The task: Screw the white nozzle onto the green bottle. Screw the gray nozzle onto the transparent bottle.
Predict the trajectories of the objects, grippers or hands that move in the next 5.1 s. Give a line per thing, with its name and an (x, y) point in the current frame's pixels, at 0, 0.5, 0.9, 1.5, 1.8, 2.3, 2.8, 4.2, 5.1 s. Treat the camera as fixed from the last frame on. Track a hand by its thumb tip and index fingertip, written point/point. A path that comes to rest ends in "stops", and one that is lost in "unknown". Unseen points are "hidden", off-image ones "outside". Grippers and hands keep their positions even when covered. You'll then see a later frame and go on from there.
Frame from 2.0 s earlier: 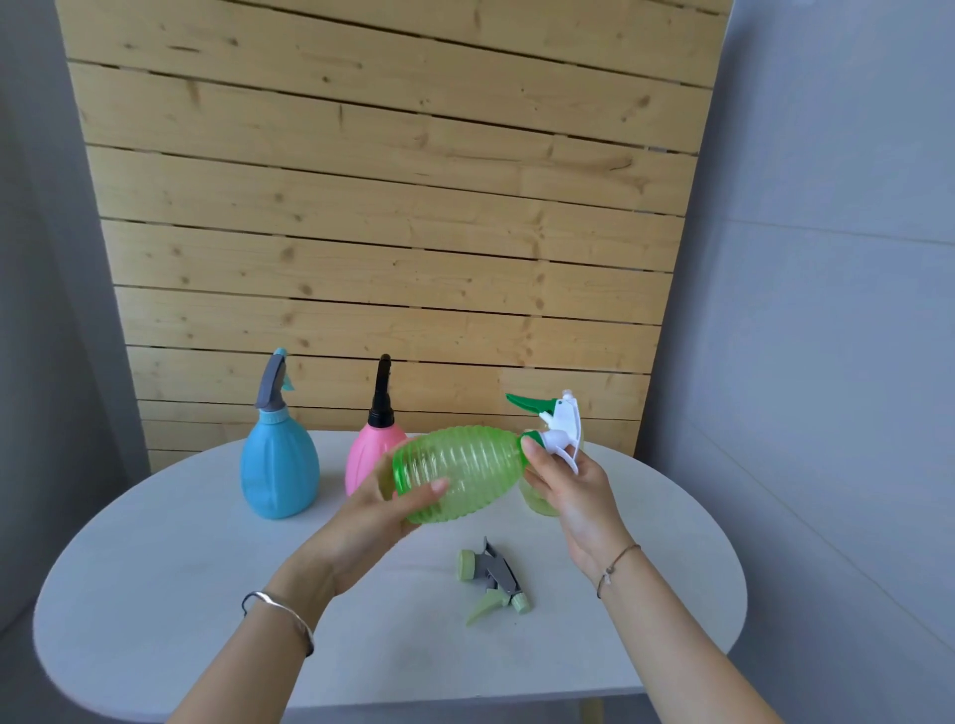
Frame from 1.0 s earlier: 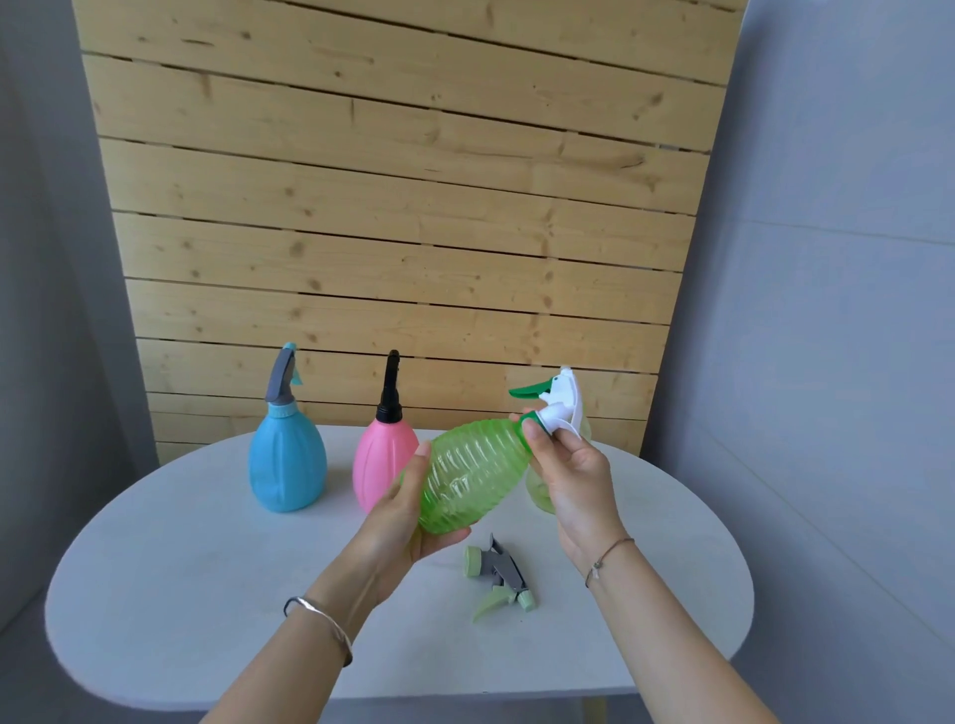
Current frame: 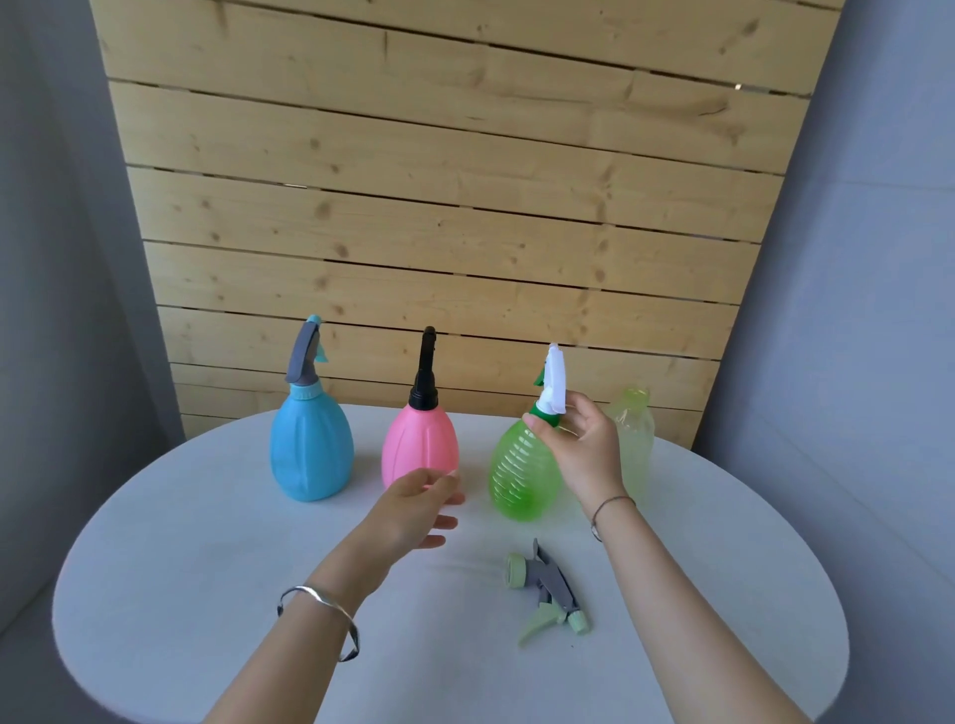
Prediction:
green ribbed bottle: (524, 470) (521, 475) (521, 474) (535, 513) stops
transparent pale green bottle: (631, 445) (631, 445) (631, 445) (631, 445) (631, 445) (678, 475) (504, 563) (403, 524) (459, 534)
gray nozzle with pale green trigger: (548, 582) (548, 582) (548, 582) (548, 582) (548, 582) (548, 582) (548, 582) (662, 482) (613, 445)
left hand: (454, 468)/(461, 476) (454, 467)/(461, 475) (464, 470)/(469, 481) (472, 475)/(480, 484) (478, 477)/(486, 486) (525, 482)/(508, 461) (544, 580)/(507, 491) (440, 523)/(402, 459) (491, 557)/(455, 470)
right hand: (523, 417)/(541, 396) (508, 432)/(529, 410) (507, 433)/(529, 410) (592, 379)/(612, 348) (607, 406)/(619, 384) (665, 394)/(679, 380) (558, 450)/(556, 448) (637, 454)/(656, 432) (567, 450)/(583, 379)

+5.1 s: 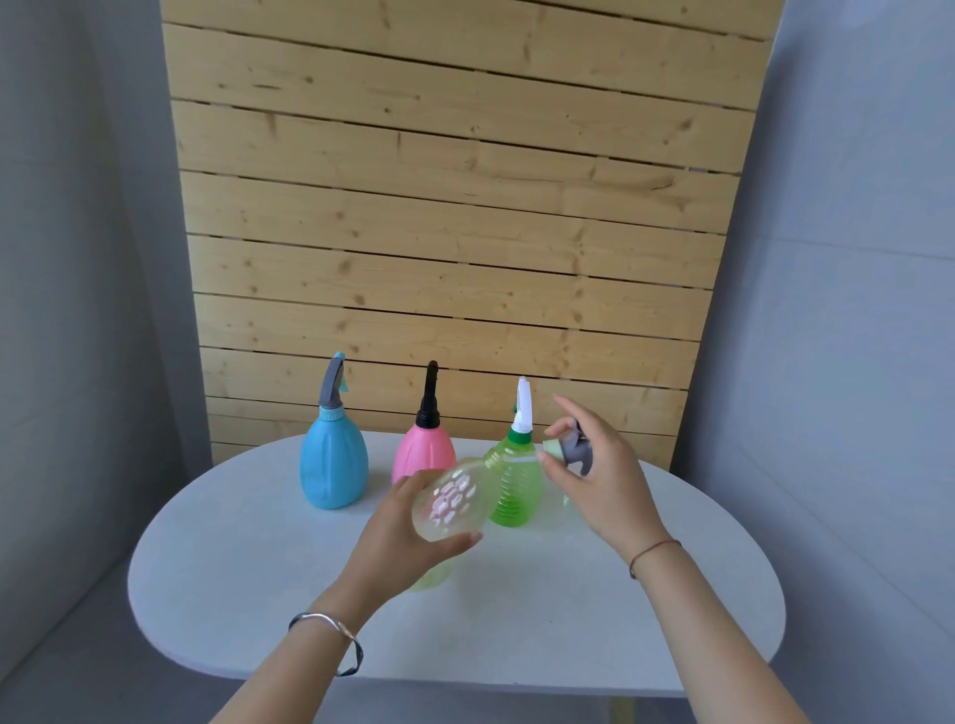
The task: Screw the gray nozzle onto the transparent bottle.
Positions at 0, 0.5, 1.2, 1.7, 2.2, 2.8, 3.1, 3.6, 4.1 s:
transparent pale green bottle: (455, 511) (488, 531) (466, 549) (459, 551) (462, 555) (464, 554) stops
gray nozzle with pale green trigger: (575, 448) (545, 463) (503, 436) (503, 430) (485, 435) (489, 437) stops
left hand: (481, 535)/(453, 470) (512, 554)/(485, 491) (502, 471)/(509, 457) (481, 459)/(493, 450) (496, 490)/(492, 450) (503, 525)/(482, 462) (502, 528)/(480, 474) (479, 449)/(486, 427) (485, 447)/(489, 430)
right hand: (537, 450)/(549, 397) (535, 429)/(512, 396) (469, 426)/(460, 374) (487, 444)/(477, 441) (474, 444)/(472, 439) (463, 471)/(476, 453) (465, 477)/(470, 453) (465, 483)/(472, 453) (461, 482)/(452, 456)

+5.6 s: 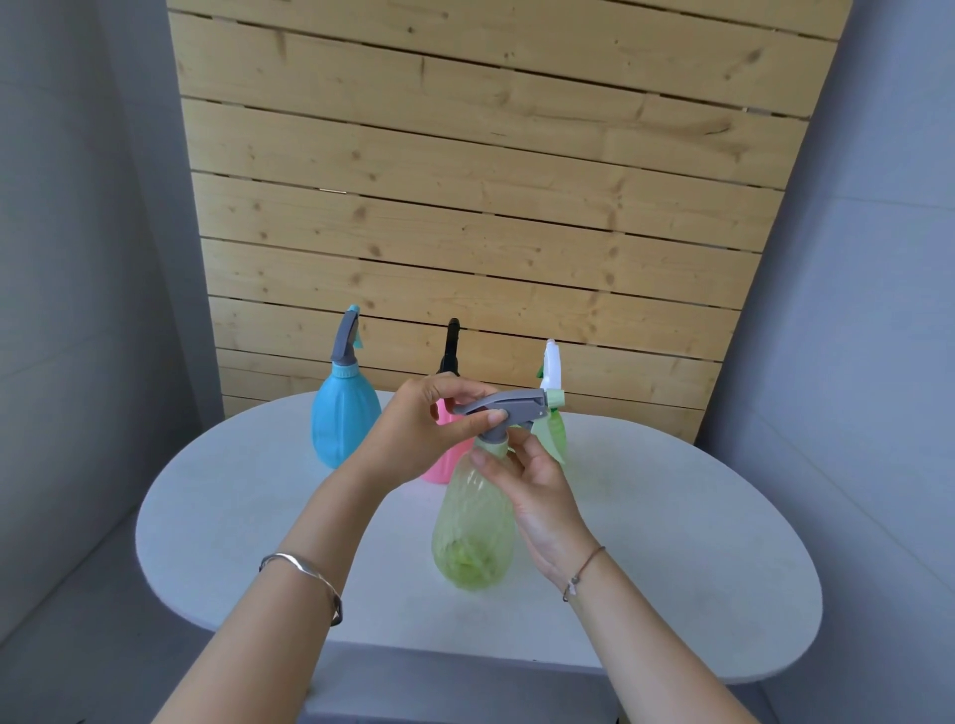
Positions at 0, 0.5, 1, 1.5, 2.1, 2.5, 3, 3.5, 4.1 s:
transparent pale green bottle: (476, 519) (477, 520) (478, 518) (522, 482) (529, 440) (609, 422) (636, 438) (621, 449) (624, 451)
gray nozzle with pale green trigger: (512, 409) (511, 409) (519, 408) (607, 367) (573, 320) (652, 305) (659, 345) (643, 362) (647, 362)
left hand: (505, 412)/(514, 394) (505, 412)/(512, 398) (503, 410)/(505, 383) (543, 500)/(541, 465) (556, 471)/(519, 410) (612, 491)/(549, 391) (566, 479)/(511, 417) stops
right hand: (470, 454)/(477, 427) (486, 440)/(473, 423) (479, 439)/(485, 414) (571, 389)/(547, 379) (525, 404)/(550, 407) (585, 378)/(608, 374) (625, 412)/(653, 398) (604, 439)/(644, 414) (604, 455)/(639, 422)

